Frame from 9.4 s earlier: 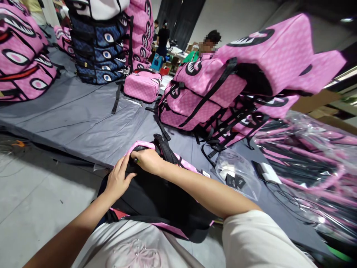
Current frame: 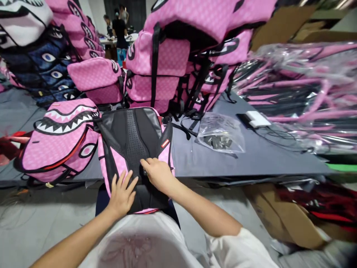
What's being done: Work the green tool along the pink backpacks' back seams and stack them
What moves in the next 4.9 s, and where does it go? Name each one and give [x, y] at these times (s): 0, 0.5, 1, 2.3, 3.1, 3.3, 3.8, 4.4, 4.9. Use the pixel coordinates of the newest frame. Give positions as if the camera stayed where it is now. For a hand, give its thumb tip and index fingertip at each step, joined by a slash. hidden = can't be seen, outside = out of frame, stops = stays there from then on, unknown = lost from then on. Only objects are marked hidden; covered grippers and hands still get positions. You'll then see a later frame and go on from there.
pink shark-mouth backpack: [136, 158] [135, 164] [126, 159] [127, 158] [126, 156] [127, 157] [127, 157] [116, 158] [108, 179]
green pen-shaped tool: [145, 173] [165, 170] [179, 182] [171, 151] [171, 150] [171, 150] [171, 149] [181, 159] [191, 154]
left hand: [132, 192]/[138, 180] [145, 179]/[144, 173] [168, 147]/[159, 145] [154, 154]/[153, 150] [155, 153]/[153, 149] [155, 153]/[153, 149] [155, 153]/[153, 149] [155, 160]/[146, 157] [158, 171]/[144, 171]
right hand: [154, 170]/[146, 167] [165, 167]/[169, 154] [163, 168]/[163, 156] [161, 148]/[163, 151] [161, 147]/[162, 151] [162, 147]/[162, 151] [162, 147]/[162, 150] [167, 156]/[168, 158] [168, 157]/[173, 161]

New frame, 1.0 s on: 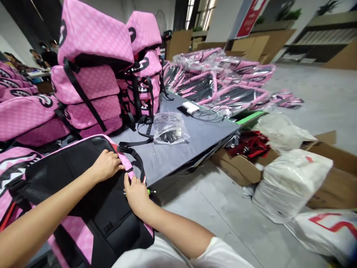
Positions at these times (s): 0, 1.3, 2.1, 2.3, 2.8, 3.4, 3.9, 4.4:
pink shark-mouth backpack: [81, 201] [82, 199] [81, 198] [82, 198] [82, 198] [54, 214] [28, 259] [52, 244]
green pen-shaped tool: [148, 192] [126, 168] [126, 167] [126, 167] [126, 166] [129, 175] [117, 175] [113, 181]
left hand: [125, 164]/[117, 165] [114, 177]/[112, 174] [115, 176]/[111, 174] [114, 176]/[111, 174] [114, 176]/[111, 173] [106, 189]/[94, 191] [98, 207]/[82, 216] [93, 209]/[86, 212]
right hand: [129, 186]/[126, 174] [116, 170]/[120, 171] [116, 169]/[119, 171] [116, 168]/[120, 171] [116, 168]/[119, 171] [115, 179]/[120, 179] [99, 188]/[108, 188] [100, 190]/[105, 189]

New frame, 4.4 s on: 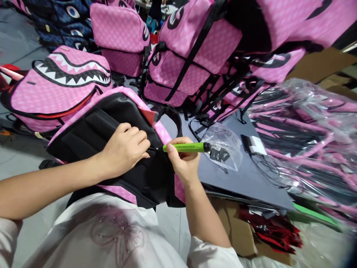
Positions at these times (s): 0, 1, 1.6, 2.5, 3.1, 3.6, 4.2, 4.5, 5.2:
pink shark-mouth backpack: [114, 147] [123, 150] [123, 152] [122, 151] [122, 149] [122, 148] [122, 149] [121, 149] [119, 150]
green pen-shaped tool: [186, 147] [154, 145] [150, 137] [150, 111] [146, 125] [136, 126] [139, 130] [138, 128] [135, 127]
left hand: [149, 151]/[142, 148] [136, 132]/[153, 98] [135, 126]/[153, 103] [130, 126]/[145, 101] [131, 122]/[140, 102] [132, 119]/[140, 103] stops
right hand: [168, 144]/[169, 146] [145, 141]/[146, 133] [141, 133]/[142, 132] [139, 130]/[144, 108] [146, 132]/[143, 120] [143, 130]/[133, 126] [144, 132]/[137, 133] [143, 132]/[136, 131] [143, 133]/[135, 131]

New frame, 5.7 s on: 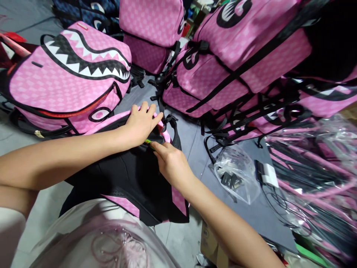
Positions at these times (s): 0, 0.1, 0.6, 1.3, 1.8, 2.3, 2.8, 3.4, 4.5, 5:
pink shark-mouth backpack: [128, 167] [129, 170] [130, 170] [132, 170] [134, 181] [137, 184] [136, 182] [143, 174] [148, 168] [152, 167]
green pen-shaped tool: [151, 144] [153, 147] [155, 147] [158, 149] [157, 153] [157, 154] [145, 145] [134, 135] stops
left hand: [150, 130]/[162, 114] [149, 130]/[161, 114] [149, 130]/[162, 114] [138, 134]/[163, 113] [131, 133]/[164, 111] [122, 131]/[150, 106] [125, 128]/[149, 107] [125, 124]/[144, 99] [127, 121]/[144, 98] [126, 121]/[140, 97]
right hand: [160, 154]/[151, 145] [161, 154]/[151, 145] [165, 157]/[153, 147] [168, 160]/[157, 150] [167, 162]/[156, 152] [169, 165]/[156, 152] [152, 157]/[142, 143] [140, 143]/[132, 133] [135, 136]/[130, 132] [133, 135]/[128, 131]

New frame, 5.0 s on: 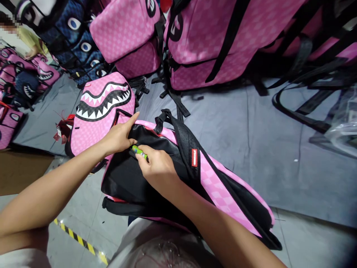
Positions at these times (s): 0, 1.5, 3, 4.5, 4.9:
pink shark-mouth backpack: [178, 180] [182, 180] [169, 183] hidden hidden
green pen-shaped tool: [141, 153] [149, 153] [138, 151] outside outside
right hand: [139, 155]/[136, 152] [150, 154]/[145, 150] [142, 155]/[138, 148] outside outside

